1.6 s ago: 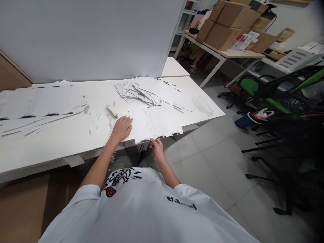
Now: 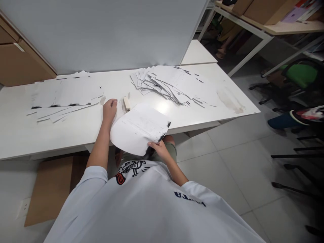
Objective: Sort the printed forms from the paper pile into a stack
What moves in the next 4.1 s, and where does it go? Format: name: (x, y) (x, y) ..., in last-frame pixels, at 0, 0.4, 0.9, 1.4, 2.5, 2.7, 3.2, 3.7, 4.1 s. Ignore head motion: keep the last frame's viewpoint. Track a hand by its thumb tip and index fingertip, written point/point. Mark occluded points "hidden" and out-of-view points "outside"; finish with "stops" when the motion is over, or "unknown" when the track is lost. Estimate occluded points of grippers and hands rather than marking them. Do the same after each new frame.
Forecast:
white paper set with black edge marks: (141, 128) (154, 123) (152, 121) (149, 121) (151, 123) (152, 121) (159, 133) (146, 124) (148, 121)
left hand: (115, 102)/(118, 102) (115, 102)/(118, 102) (115, 103)/(118, 102) (115, 103)/(118, 103) (115, 103)/(118, 104) (122, 111)/(124, 112) (134, 127)/(135, 124) (121, 112)/(121, 110) (118, 103)/(120, 100)
right hand: (148, 143)/(148, 139) (150, 136)/(150, 137) (149, 134)/(148, 135) (148, 135)/(148, 136) (147, 137)/(147, 138) (146, 137)/(145, 138) (150, 148)/(152, 153) (137, 140)/(139, 145) (138, 136)/(140, 141)

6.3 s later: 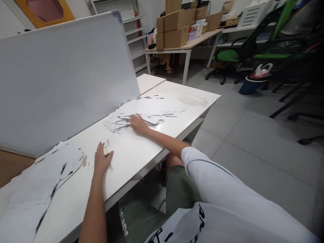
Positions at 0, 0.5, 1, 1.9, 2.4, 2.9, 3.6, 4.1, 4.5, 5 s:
printed form set with rectangular border: hidden hidden hidden hidden (134, 130) (134, 164) (140, 163) (141, 185) (135, 184) (137, 186)
white sheets with faint writing: hidden hidden (149, 110) (144, 113) (132, 128) (137, 161) (141, 165) (140, 189) (133, 187) (135, 191)
small cream stapler: (106, 151) (105, 152) (106, 155) (106, 155) (105, 153) (104, 155) (103, 159) stops
left hand: (112, 150)/(105, 142) (111, 152)/(104, 144) (111, 153)/(105, 145) (111, 153)/(106, 145) (111, 154)/(106, 146) (107, 152)/(107, 145) (121, 210)/(119, 197) (121, 208)/(125, 198) (116, 208)/(117, 202) (110, 206)/(116, 198)
right hand: (131, 126)/(127, 122) (142, 117)/(146, 111) (143, 115)/(144, 115) (136, 116)/(136, 117) (138, 133)/(133, 130) (138, 181)/(133, 170) (154, 171)/(148, 172) (166, 198)/(146, 209) (162, 182)/(150, 176) (166, 179)/(150, 177)

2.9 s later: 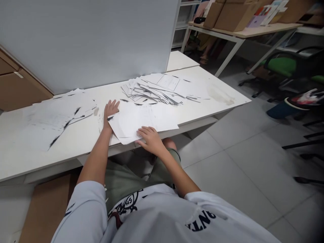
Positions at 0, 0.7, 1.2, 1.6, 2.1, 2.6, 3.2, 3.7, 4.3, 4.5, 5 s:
printed form set with rectangular border: (139, 126) (145, 126) (140, 143) (135, 141) (136, 143) (137, 140) (134, 145) (139, 143) (142, 145) (143, 144) (130, 110)
white sheets with faint writing: (146, 120) (153, 124) (145, 141) (138, 138) (142, 140) (143, 137) (150, 134) (186, 56) (160, 95) (158, 91) (158, 91)
left hand: (117, 109)/(118, 103) (119, 153)/(119, 146) (119, 152)/(123, 148) (114, 151)/(116, 148) (110, 149)/(116, 146) (112, 147)/(116, 148) (112, 148)/(114, 151) (120, 154)/(118, 152) (121, 156)/(114, 152) (119, 146)/(117, 143) (96, 121)/(91, 120)
right hand: (138, 139)/(137, 131) (155, 137)/(149, 137) (158, 158)/(140, 158) (157, 148)/(149, 140) (162, 147)/(149, 141) (167, 143)/(156, 136) (171, 140)/(161, 132) (194, 48)/(192, 57) (159, 95)/(155, 89) (166, 119)/(166, 117) (154, 105)/(159, 99)

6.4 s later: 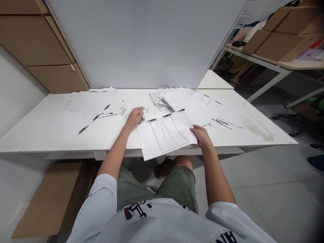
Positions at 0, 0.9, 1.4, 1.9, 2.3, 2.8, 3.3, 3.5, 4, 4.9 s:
printed form set with rectangular border: (167, 134) (165, 131) (167, 130) (168, 129) (169, 127) (136, 113) (106, 101) (103, 108) (94, 109) (92, 109)
white sheets with faint writing: (188, 105) (188, 105) (188, 105) (188, 105) (188, 105) (188, 105) (188, 105) (188, 105) (188, 105) (217, 111)
small cream stapler: (140, 116) (139, 117) (137, 115) (140, 115) (139, 113) hidden hidden hidden (136, 110) (141, 111)
left hand: (142, 112)/(145, 110) (143, 115)/(147, 112) (144, 117)/(146, 113) (145, 117)/(147, 115) (143, 114)/(146, 111) (136, 114)/(140, 116) (140, 113)/(141, 108) (139, 114)/(139, 111) (140, 114)/(139, 107) (142, 113)/(145, 110)
right hand: (188, 129)/(187, 127) (188, 129)/(191, 128) (190, 129)/(191, 126) (190, 129)/(190, 127) (194, 131)/(195, 130) unknown

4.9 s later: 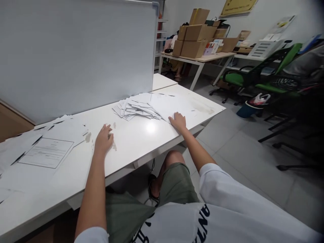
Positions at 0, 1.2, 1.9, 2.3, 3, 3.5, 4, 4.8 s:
white sheets with faint writing: (173, 108) (170, 108) (180, 108) stops
small cream stapler: (108, 132) (103, 129) stops
left hand: (111, 133)/(113, 129) (107, 136)/(110, 133) (106, 135)/(108, 134) (107, 134)/(109, 133) (109, 135)/(111, 131) (109, 134)/(109, 126) stops
right hand: (169, 117)/(174, 113) (146, 105)/(150, 102) (151, 107)/(149, 104) (150, 107)/(149, 104) (154, 108)/(152, 106) (155, 108)/(153, 107) (153, 108)/(153, 108) (155, 106)/(153, 108)

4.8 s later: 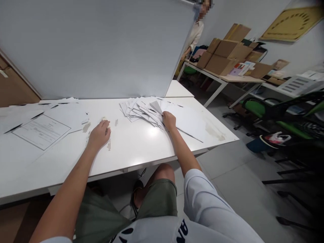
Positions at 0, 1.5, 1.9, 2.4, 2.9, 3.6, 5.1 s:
white sheets with faint writing: (192, 123) (187, 105) (150, 136) (139, 133) (143, 135) (138, 130) (135, 146)
second printed form with rectangular border: (161, 108) (144, 141) (147, 147) (144, 142) (156, 144) (150, 137) (140, 151)
left hand: (109, 129)/(112, 122) (123, 140)/(124, 131) (121, 135)/(127, 138) (123, 139)/(109, 126) (114, 142)/(104, 137) (106, 140)/(98, 136) (102, 150)/(99, 144)
right hand: (165, 114)/(162, 115) (197, 133)/(196, 131) (160, 149)/(163, 149) (171, 147)/(173, 142) (175, 125)/(174, 120) (172, 131)/(173, 128) (159, 140)/(159, 131)

